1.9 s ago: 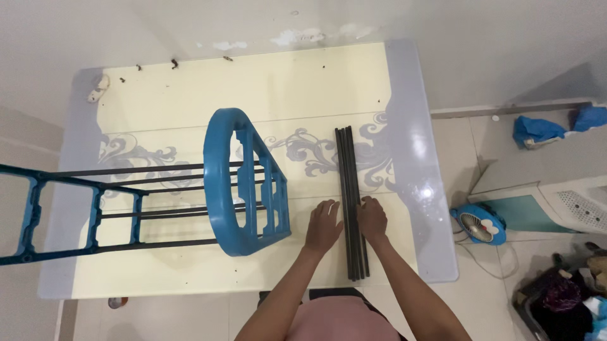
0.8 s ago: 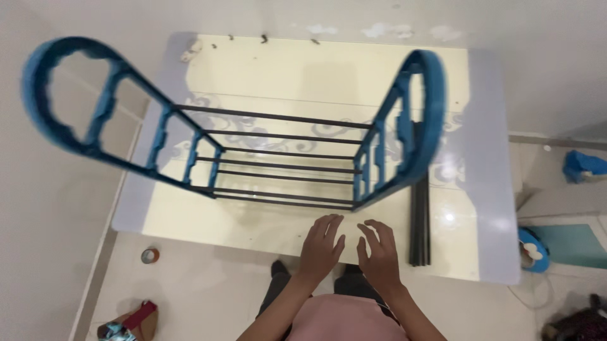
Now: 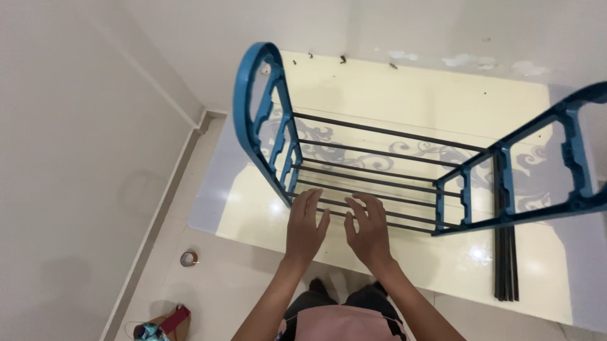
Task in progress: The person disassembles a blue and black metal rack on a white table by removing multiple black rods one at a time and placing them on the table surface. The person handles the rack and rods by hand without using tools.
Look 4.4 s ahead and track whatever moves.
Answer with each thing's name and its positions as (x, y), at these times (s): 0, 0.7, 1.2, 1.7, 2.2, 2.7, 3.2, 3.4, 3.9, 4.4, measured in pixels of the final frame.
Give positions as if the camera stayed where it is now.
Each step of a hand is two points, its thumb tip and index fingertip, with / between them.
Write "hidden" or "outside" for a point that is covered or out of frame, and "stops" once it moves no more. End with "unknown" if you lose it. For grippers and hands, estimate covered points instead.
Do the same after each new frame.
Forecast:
black metal rod: (387, 132) (387, 132) (398, 133) (398, 130) (396, 135) (395, 135) (404, 140) (410, 139) (408, 135) (406, 152)
left hand: (327, 212)/(319, 191) (247, 169)/(249, 164) (300, 137)/(291, 119) (296, 133)/(293, 113) (298, 140)/(297, 128) (299, 141)/(298, 127) (297, 142)/(295, 125) (298, 138)/(294, 117) (295, 137)/(297, 131) (260, 146)/(261, 139)
right hand: (350, 214)/(348, 199) (330, 156)/(329, 140) (337, 129)/(333, 119) (330, 126)/(332, 118) (324, 130)/(330, 127) (302, 128)/(307, 124) (303, 128)/(309, 125) (303, 125)/(308, 124) (305, 127)/(309, 124) (304, 144)/(303, 130)

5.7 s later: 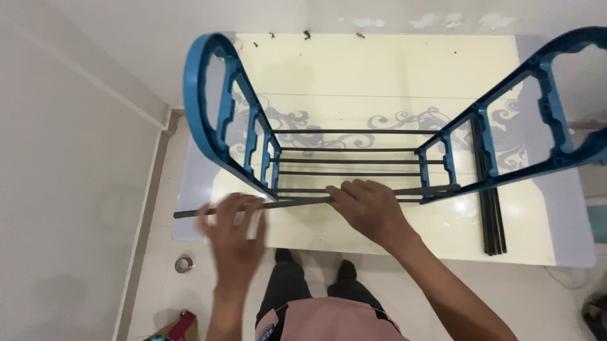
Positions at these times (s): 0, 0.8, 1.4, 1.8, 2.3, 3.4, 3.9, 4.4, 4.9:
black metal rod: (318, 201) (400, 239) (448, 273) (479, 302) (534, 317) (492, 203) (490, 193) (504, 184) (504, 184)
left hand: (264, 214)/(262, 202) (390, 240)/(392, 234) (401, 253)/(414, 246) (426, 272)/(441, 264) (468, 280)/(477, 268) (470, 216)/(467, 189) (470, 212)/(463, 186) (474, 218)/(468, 194) (445, 237)/(439, 217)
right hand: (334, 205)/(332, 191) (405, 245)/(409, 236) (437, 273)/(438, 263) (452, 291)/(453, 279) (501, 298)/(501, 290) (480, 197)/(486, 195) (476, 190)/(483, 183) (487, 210)/(490, 196) (452, 233)/(452, 220)

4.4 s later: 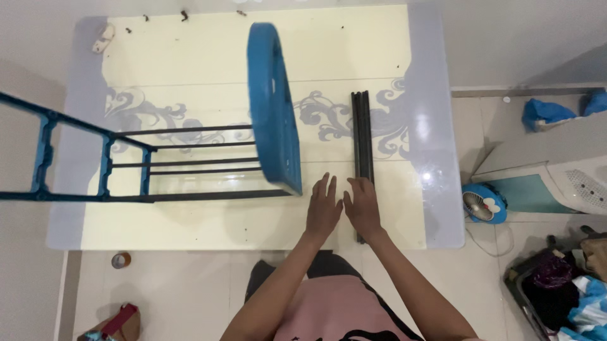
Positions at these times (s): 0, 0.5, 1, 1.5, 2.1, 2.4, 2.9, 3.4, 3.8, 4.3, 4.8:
black metal rod: (199, 195) (199, 195) (199, 195) (199, 195) (220, 177) (222, 178) (224, 180) (227, 180) (229, 181) (229, 182) (223, 184)
left hand: (341, 202)/(333, 177) (293, 225)/(286, 206) (211, 214)/(200, 199) (126, 197)/(110, 189) (137, 187)/(129, 175) (136, 189)/(130, 177) (136, 188)/(132, 179) (143, 190)/(138, 185) (140, 189)/(136, 185) (141, 189)/(136, 186) (136, 192)/(125, 177)
right hand: (346, 194)/(348, 179) (301, 221)/(300, 207) (218, 213)/(214, 199) (155, 196)/(147, 183) (157, 186)/(158, 177) (145, 188)/(147, 183) (147, 188)/(151, 183) (153, 188)/(155, 184) (156, 187)/(157, 185) (151, 190)/(159, 186) (155, 191)/(154, 188)

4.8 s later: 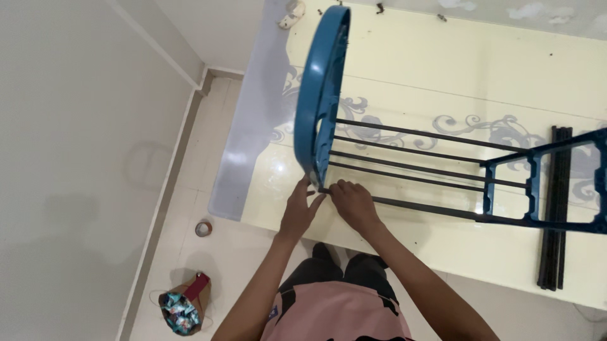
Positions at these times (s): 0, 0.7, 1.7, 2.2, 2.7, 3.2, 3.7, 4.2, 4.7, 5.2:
black metal rod: (419, 207) (401, 210) (403, 214) (408, 217) (407, 238) (411, 261) (426, 283) (494, 302) (555, 318) (591, 265)
left hand: (323, 194)/(312, 176) (360, 210)/(359, 198) (486, 228)/(483, 220) (489, 229)/(492, 223) (482, 237)/(480, 232) (481, 261)/(470, 256) (458, 287)/(453, 282) (463, 295)/(460, 289) (501, 296)/(502, 289) (537, 269)/(545, 251)
right hand: (334, 196)/(335, 193) (378, 210)/(373, 198) (509, 235)/(527, 224) (513, 239)/(519, 221) (516, 242)/(524, 231) (510, 258)/(506, 255) (480, 297)/(477, 288) (509, 311)/(510, 304) (550, 320)/(549, 313) (596, 288)/(599, 280)

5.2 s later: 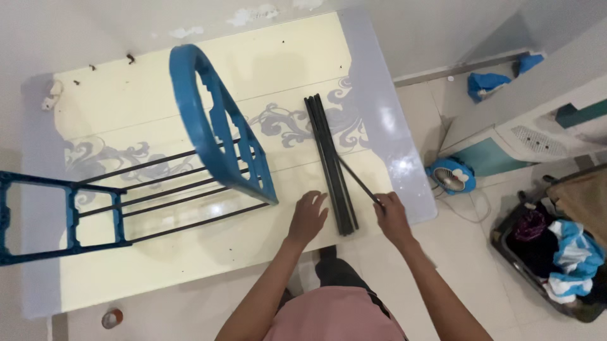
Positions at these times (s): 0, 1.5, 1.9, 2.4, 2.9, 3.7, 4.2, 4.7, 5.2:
black metal rod: (365, 188) (336, 162) hidden hidden hidden hidden hidden hidden hidden
black metal rod: (166, 192) (166, 192) (166, 192) (166, 192) (166, 192) (166, 192) (169, 168) (169, 171) (155, 170)
left hand: (327, 211)/(325, 194) (333, 183)/(323, 164) (323, 187)/(312, 168) (284, 211)/(279, 195) (198, 221)/(193, 207) (87, 237)/(88, 231) (99, 190)/(113, 188) (86, 190)/(108, 191) (102, 192)/(113, 193)
right hand: (375, 204)/(375, 197) (341, 169)/(342, 157) (331, 184)/(330, 165) (296, 207)/(292, 195) (216, 220)/(211, 208) (117, 199)/(103, 188) (104, 192)/(105, 187) (110, 194)/(114, 190) (104, 193)/(107, 188)

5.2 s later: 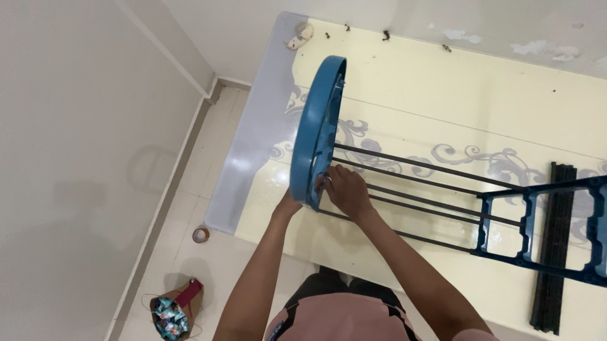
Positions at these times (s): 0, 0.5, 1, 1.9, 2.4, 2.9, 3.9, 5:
black metal rod: (421, 201) (422, 210) (422, 210) (422, 210) (421, 214) (418, 211) (425, 230) (454, 337)
left hand: (321, 176)/(322, 179) (300, 202)/(299, 196) (323, 228)/(319, 220) (466, 245)/(474, 236) (491, 232)/(491, 226) (484, 229)/(485, 225) (483, 258)/(481, 253) (456, 333)/(460, 324)
right hand: (325, 180)/(330, 175) (344, 204)/(347, 186) (355, 227)/(359, 209) (453, 287)/(466, 269) (507, 261)/(517, 240) (495, 234)/(483, 232) (504, 284)/(500, 283) outside/(479, 335)

